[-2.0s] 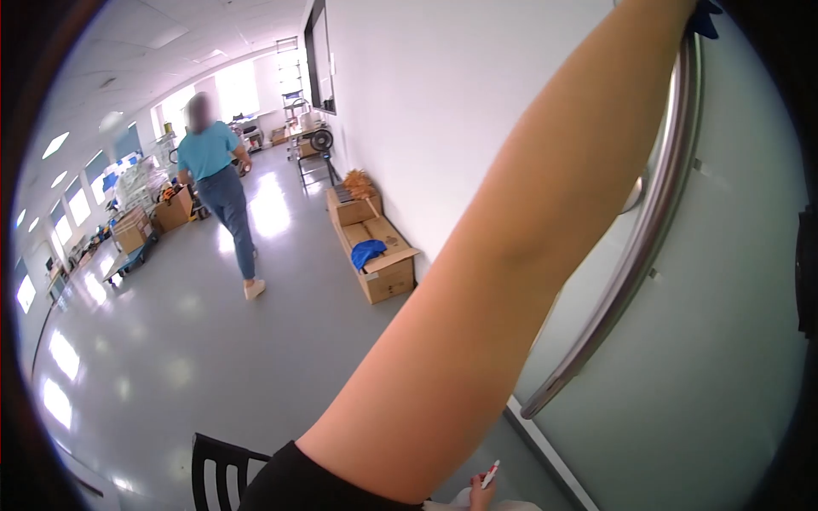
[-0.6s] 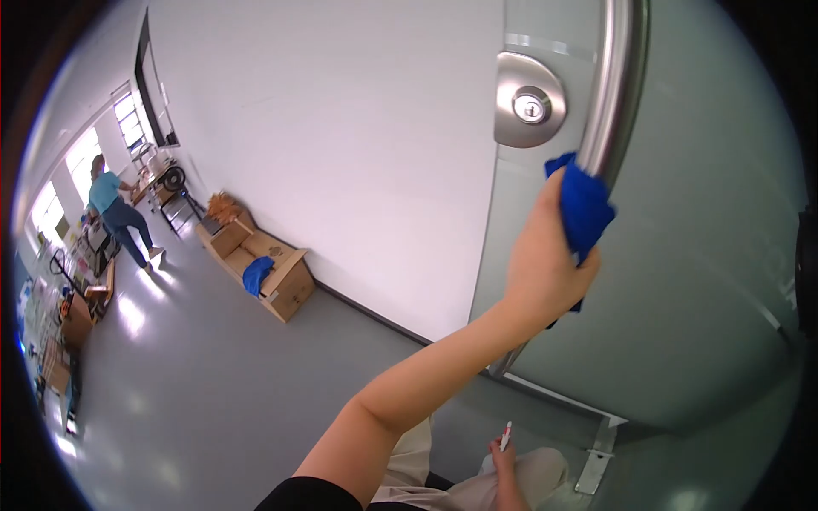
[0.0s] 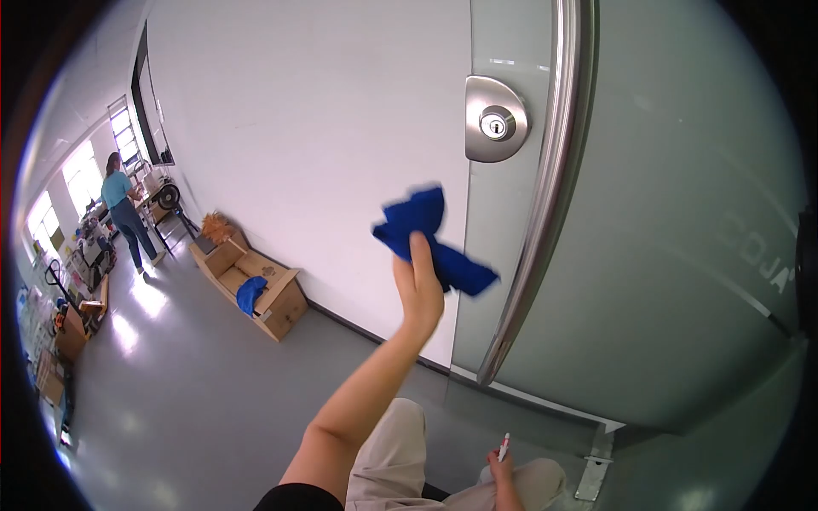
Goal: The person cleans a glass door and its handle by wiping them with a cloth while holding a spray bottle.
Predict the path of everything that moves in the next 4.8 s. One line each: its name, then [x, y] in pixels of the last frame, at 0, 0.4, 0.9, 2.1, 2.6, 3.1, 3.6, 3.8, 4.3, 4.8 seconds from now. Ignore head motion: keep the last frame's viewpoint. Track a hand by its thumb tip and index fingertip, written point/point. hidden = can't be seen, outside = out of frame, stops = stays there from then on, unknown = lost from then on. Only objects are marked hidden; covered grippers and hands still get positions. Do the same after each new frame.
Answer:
blue cleaning cloth: [431, 239] [527, 109] [534, 139] [462, 299] [150, 361] [420, 262] [485, 231] [480, 247] [476, 253] [473, 254]
left hand: [427, 235]/[429, 223] [518, 122]/[519, 84] [518, 163]/[527, 134] [449, 310]/[456, 282] [138, 368]/[137, 356] [410, 243]/[408, 230] [481, 200]/[480, 211] [474, 216]/[477, 232] [469, 222]/[473, 238] [466, 225]/[469, 241]

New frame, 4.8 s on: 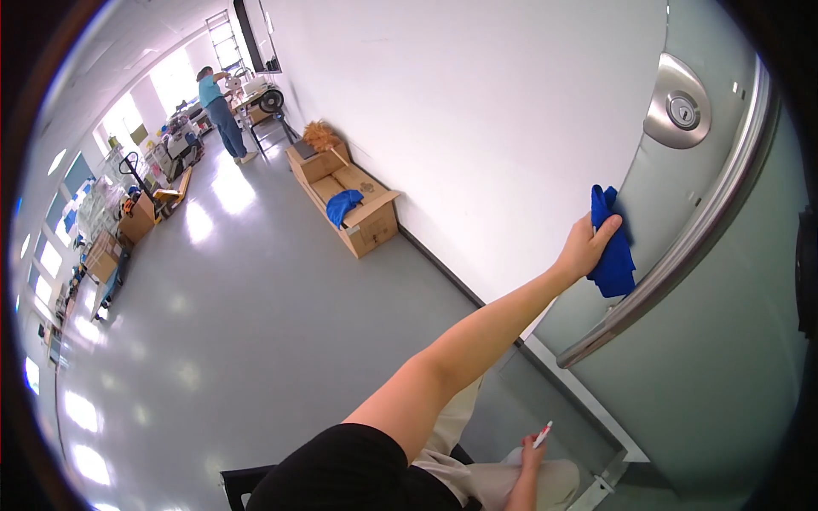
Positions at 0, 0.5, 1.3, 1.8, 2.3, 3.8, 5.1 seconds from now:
blue cleaning cloth: [612, 247] [602, 249] [591, 254] [568, 278] [559, 289] hidden [533, 289]
left hand: [617, 215]/[610, 231] [605, 213]/[601, 236] [586, 218]/[587, 249] [559, 242]/[564, 274] [550, 253]/[552, 284] unknown

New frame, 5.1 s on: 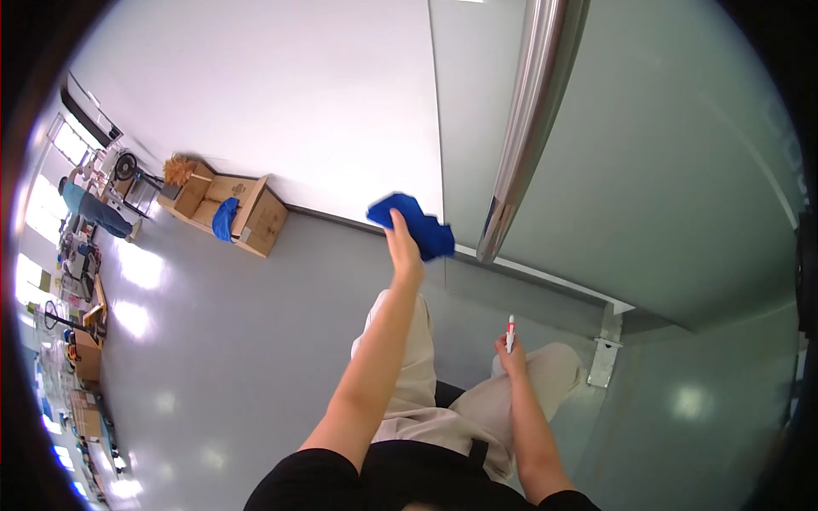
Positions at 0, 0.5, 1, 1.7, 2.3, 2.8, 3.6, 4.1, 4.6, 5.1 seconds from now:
blue cleaning cloth: [414, 227] [454, 214] [451, 238] [436, 72] [449, 185] [425, 181] [763, 210] hidden hidden [729, 264]
left hand: [396, 210]/[398, 205] [460, 201]/[452, 184] [456, 229]/[450, 223] [439, 47]/[443, 46] [454, 171]/[454, 166] [420, 163]/[419, 169] [744, 207]/[780, 201] unknown

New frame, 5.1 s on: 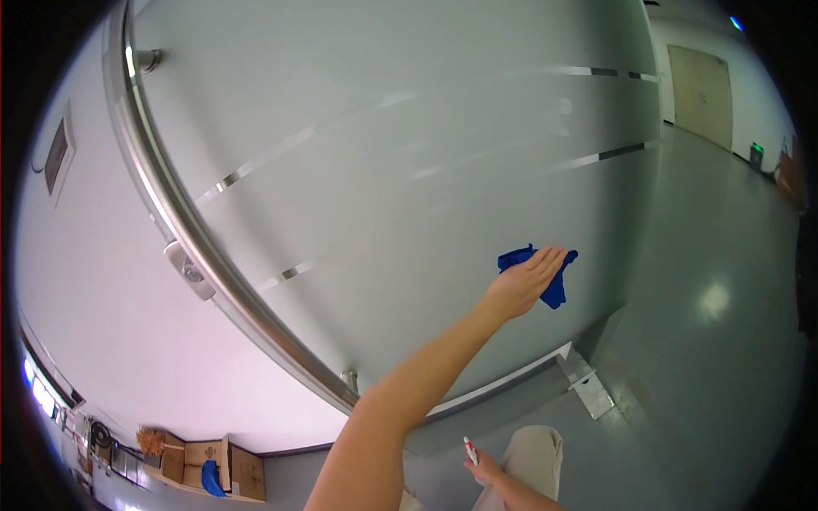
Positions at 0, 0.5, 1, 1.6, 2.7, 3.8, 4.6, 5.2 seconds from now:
blue cleaning cloth: [543, 272] [393, 48] [214, 12] outside [537, 286] [589, 249] outside [375, 217]
left hand: [538, 281]/[559, 255] [385, 79]/[380, 28] [234, 15]/[190, 6] outside [529, 296]/[550, 271] [579, 257]/[595, 231] [321, 8]/outside [386, 239]/[354, 194]

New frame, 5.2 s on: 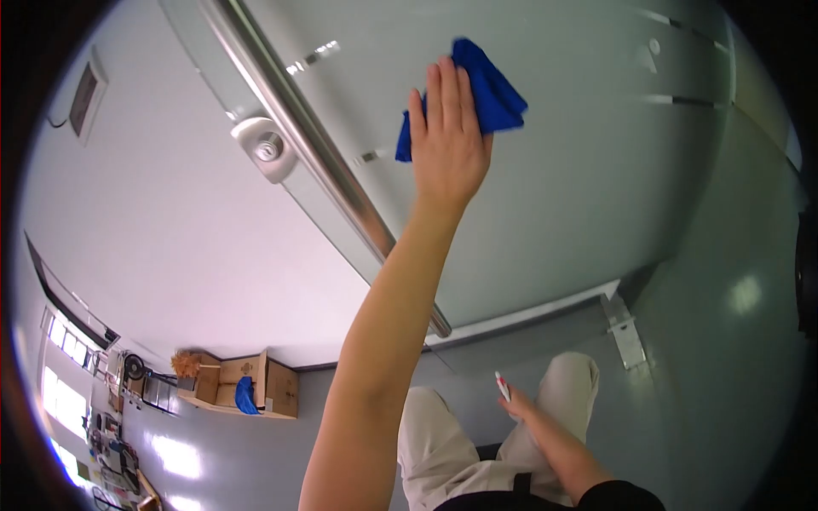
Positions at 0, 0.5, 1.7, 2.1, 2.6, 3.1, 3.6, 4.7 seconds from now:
blue cleaning cloth: [478, 100] [518, 291] [507, 312] [462, 301] [378, 231] [409, 301] [320, 162] [417, 296]
left hand: [485, 125]/[461, 73] [512, 295]/[532, 277] [502, 324]/[523, 309] [482, 313]/[491, 295] [368, 260]/[366, 217] [394, 313]/[388, 291] [318, 120]/[308, 129] [434, 288]/[402, 283]

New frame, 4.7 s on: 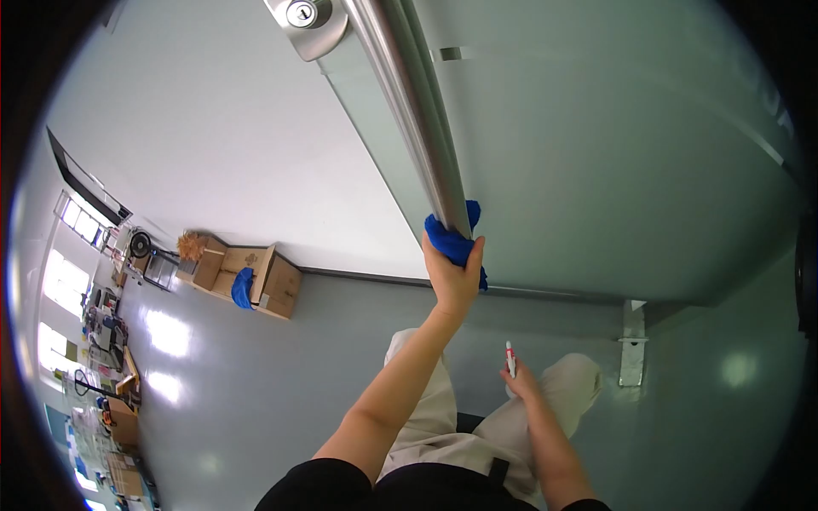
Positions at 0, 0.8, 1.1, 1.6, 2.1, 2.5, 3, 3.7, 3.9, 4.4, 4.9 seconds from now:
blue cleaning cloth: [455, 243] [401, 64] [404, 46] [426, 133] [449, 274] [453, 312] [484, 310] [509, 302] [658, 211] hidden hidden
white spray bottle with red trigger: [511, 362] [512, 361] [512, 362] [514, 359] [505, 356] [488, 358] [507, 344] [454, 325] [439, 330] [389, 305] [374, 230]
left hand: [479, 240]/[442, 222] [435, 19]/[386, 16] outside [456, 109]/[445, 102] [451, 266]/[436, 253] [455, 306]/[447, 285] [461, 345]/[457, 308] [473, 338]/[462, 316] [462, 340]/[444, 300] [419, 311]/[417, 269] [414, 246]/[405, 197]
right hand: [501, 372]/[507, 362] [501, 372]/[508, 364] [502, 373]/[507, 363] [502, 368]/[507, 361] [494, 359]/[497, 345] [478, 362]/[473, 346] [501, 339]/[495, 332] [522, 336]/[542, 285] [682, 225]/[727, 192] outside unknown

